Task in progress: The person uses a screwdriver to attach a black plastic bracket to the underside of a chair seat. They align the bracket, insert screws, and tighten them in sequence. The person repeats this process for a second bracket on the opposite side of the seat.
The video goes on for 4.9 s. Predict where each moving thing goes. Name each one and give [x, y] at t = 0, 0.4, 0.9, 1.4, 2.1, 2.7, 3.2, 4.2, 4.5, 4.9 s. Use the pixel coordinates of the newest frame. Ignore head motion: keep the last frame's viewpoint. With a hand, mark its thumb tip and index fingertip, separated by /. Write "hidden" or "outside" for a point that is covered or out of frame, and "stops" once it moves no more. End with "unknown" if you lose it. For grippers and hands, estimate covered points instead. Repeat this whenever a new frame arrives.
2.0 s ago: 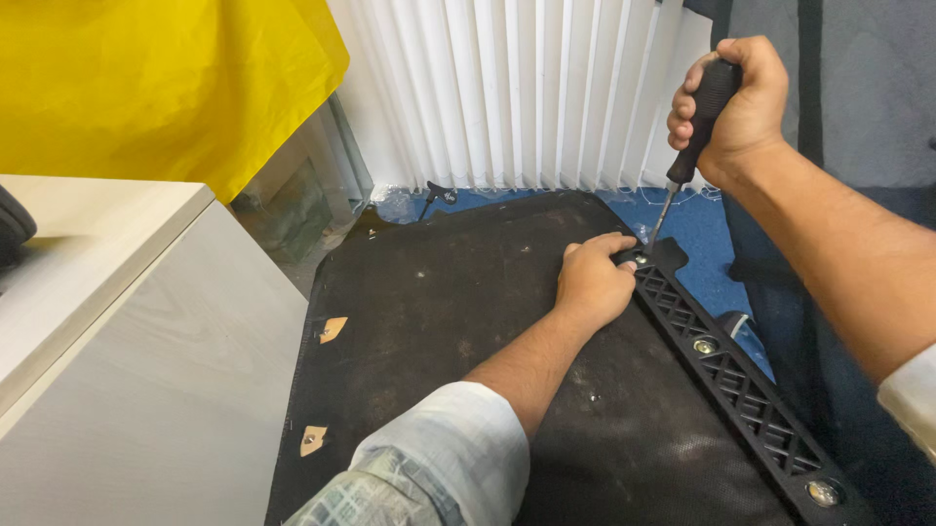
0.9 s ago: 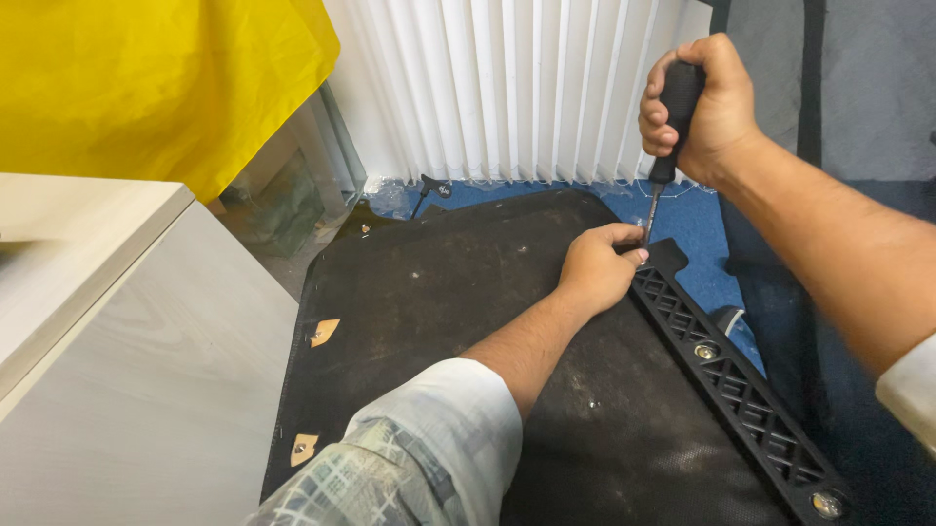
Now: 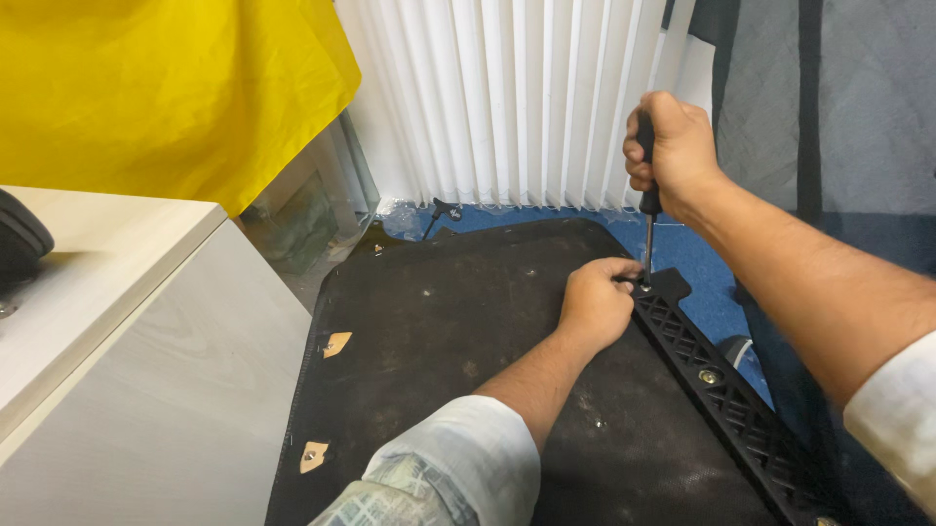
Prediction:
black-handled screwdriver: [649, 190] [696, 183] [687, 184] [669, 189] [679, 201] [679, 191] [674, 188] [659, 191] [674, 192] [653, 196]
left hand: [630, 282]/[639, 264] [678, 309]/[642, 269] [679, 310]/[636, 270] [676, 242]/[666, 244] [688, 331]/[640, 280] [682, 328]/[637, 271] stops
right hand: [646, 104]/[635, 132] [742, 85]/[708, 121] [712, 85]/[691, 120] [676, 88]/[652, 119] [709, 99]/[688, 137] [688, 91]/[671, 125] [698, 94]/[663, 124] [662, 84]/[649, 143] [689, 81]/[675, 137] [645, 98]/[638, 144]

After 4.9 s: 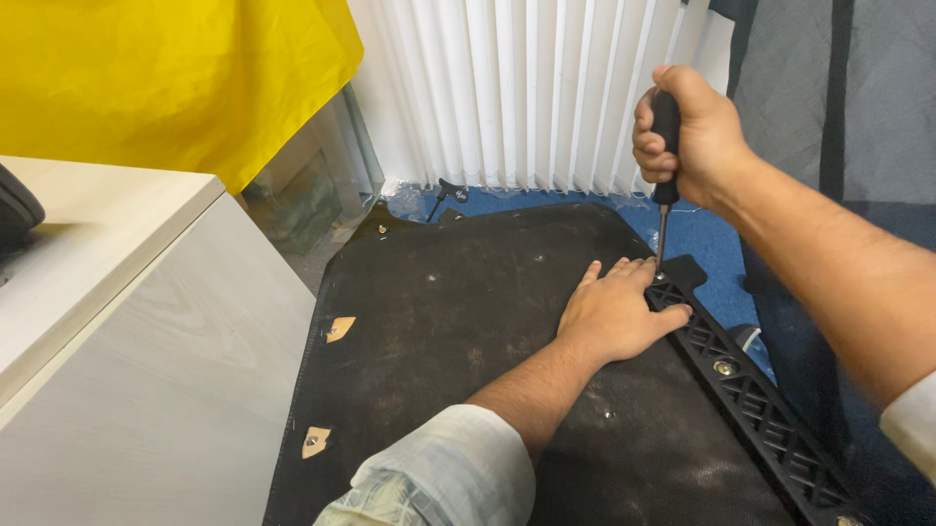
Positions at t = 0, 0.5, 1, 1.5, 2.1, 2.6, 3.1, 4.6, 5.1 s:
black-handled screwdriver: [665, 178] [677, 171] [675, 174] [672, 168] [687, 168] [669, 172] [687, 161] [682, 164] [682, 167]
right hand: [661, 71]/[651, 122] [678, 57]/[668, 94] [685, 67]/[674, 92] [673, 66]/[650, 87] [686, 64]/[670, 89] [663, 75]/[663, 99] [708, 55]/[682, 84] [697, 61]/[681, 89] [683, 58]/[675, 102]

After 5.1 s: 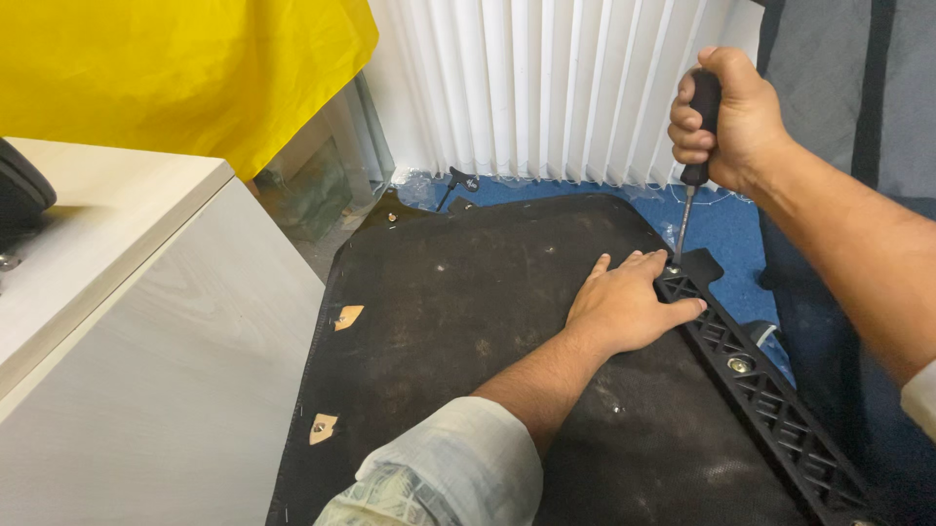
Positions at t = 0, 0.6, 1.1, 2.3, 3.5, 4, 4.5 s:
black-handled screwdriver: [698, 161] [706, 163] [810, 181] outside outside outside outside
black chair seat: [524, 383] [524, 383] [517, 385] [534, 511] outside stops
black plastic lattice bracket: [758, 389] [758, 389] [748, 383] [794, 472] [791, 463] stops
left hand: [700, 306]/[657, 251] [692, 304]/[658, 253] [692, 304]/[669, 264] outside [844, 523]/[853, 501] [867, 522]/[848, 499] [876, 525]/[853, 501]
right hand: [703, 47]/[693, 93] [738, 57]/[723, 92] [839, 55]/[856, 72] outside outside outside outside

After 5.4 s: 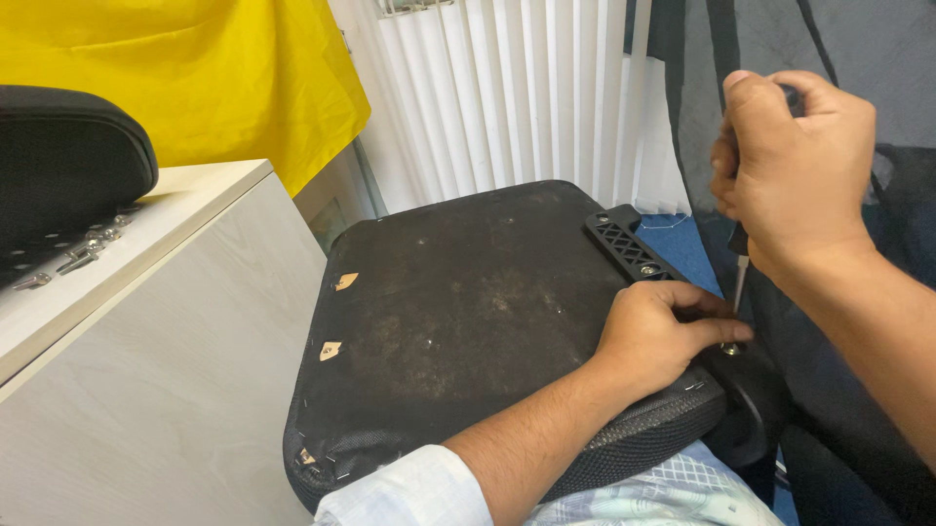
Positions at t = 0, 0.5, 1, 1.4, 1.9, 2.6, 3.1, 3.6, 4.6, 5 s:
black-handled screwdriver: [743, 222] [741, 222] [768, 208] [728, 219] [753, 214] [774, 213] [742, 214] [743, 201] [751, 210] [745, 215]
left hand: [743, 333]/[730, 323] [740, 324]/[729, 321] [741, 313]/[735, 314] [747, 314]/[740, 318] [746, 320]/[737, 316] [753, 327]/[727, 319] [744, 313]/[742, 312] [740, 291]/[740, 301] [747, 311]/[740, 305] [755, 316]/[743, 301]
right hand: [733, 70]/[727, 122] [716, 85]/[716, 146] [775, 48]/[740, 120] [727, 70]/[712, 128] [757, 52]/[752, 117] [779, 55]/[775, 118] [719, 85]/[722, 128] [741, 42]/[723, 98] [783, 62]/[787, 129] [747, 77]/[731, 139]

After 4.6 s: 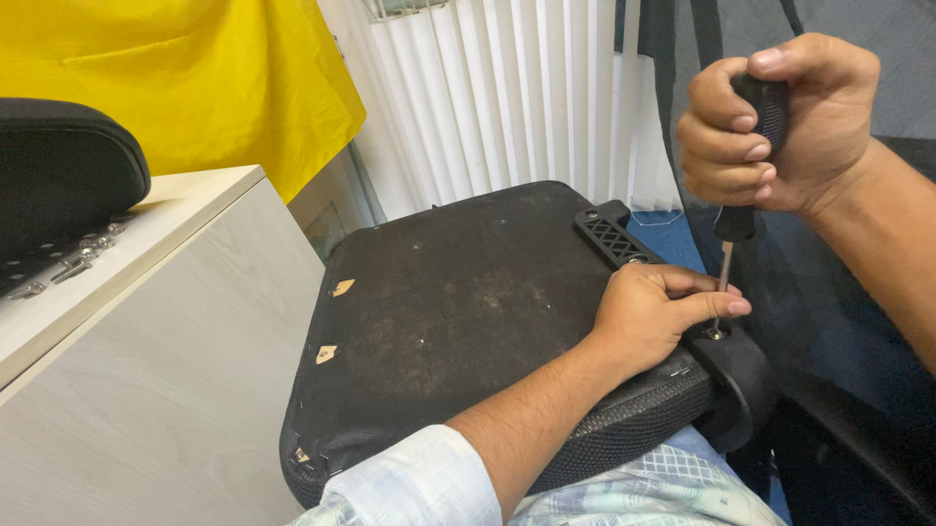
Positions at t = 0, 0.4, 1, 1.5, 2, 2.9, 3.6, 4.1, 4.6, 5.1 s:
right hand: [764, 60]/[771, 125] [729, 76]/[717, 137] [725, 69]/[719, 132] [728, 59]/[719, 108] [728, 74]/[736, 105] [717, 71]/[702, 115] [713, 56]/[708, 116] [729, 75]/[706, 128] [751, 61]/[730, 111] [720, 72]/[720, 122]

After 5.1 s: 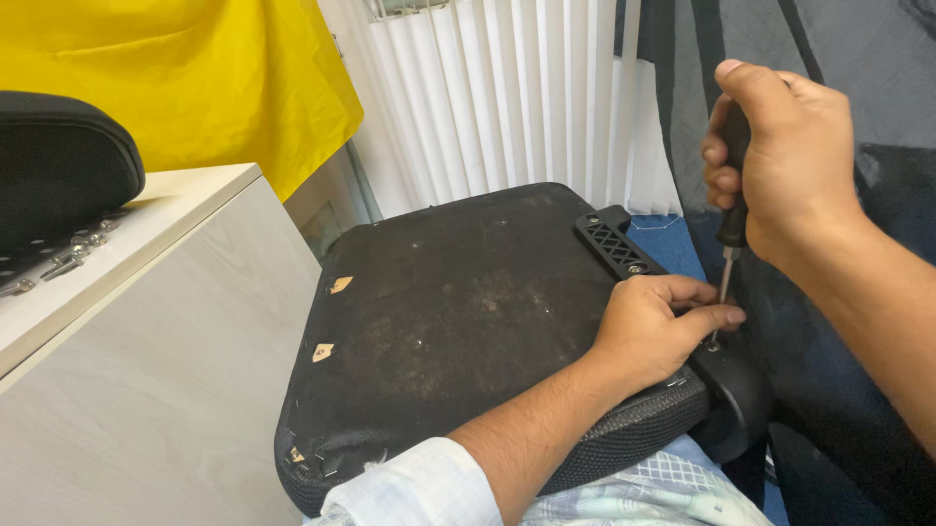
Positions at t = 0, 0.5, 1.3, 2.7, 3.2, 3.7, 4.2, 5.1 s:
black-handled screwdriver: [734, 216] [720, 217] [726, 206] [732, 214] [744, 220] [753, 227] [726, 170] [602, 317]
black chair seat: [480, 333] [480, 333] [480, 333] [480, 333] [480, 333] [480, 333] [479, 330] [501, 330]
left hand: [735, 316]/[730, 310] [739, 312]/[733, 311] [729, 303]/[720, 302] [740, 318]/[716, 310] [746, 326]/[721, 313] [742, 328]/[723, 318] [681, 326]/[676, 300] [377, 319]/[358, 324]
right hand: [729, 71]/[728, 122] [698, 90]/[700, 137] [737, 66]/[706, 115] [747, 65]/[750, 137] [763, 72]/[751, 142] [785, 80]/[755, 141] [755, 2]/[699, 69] [525, 296]/[531, 279]

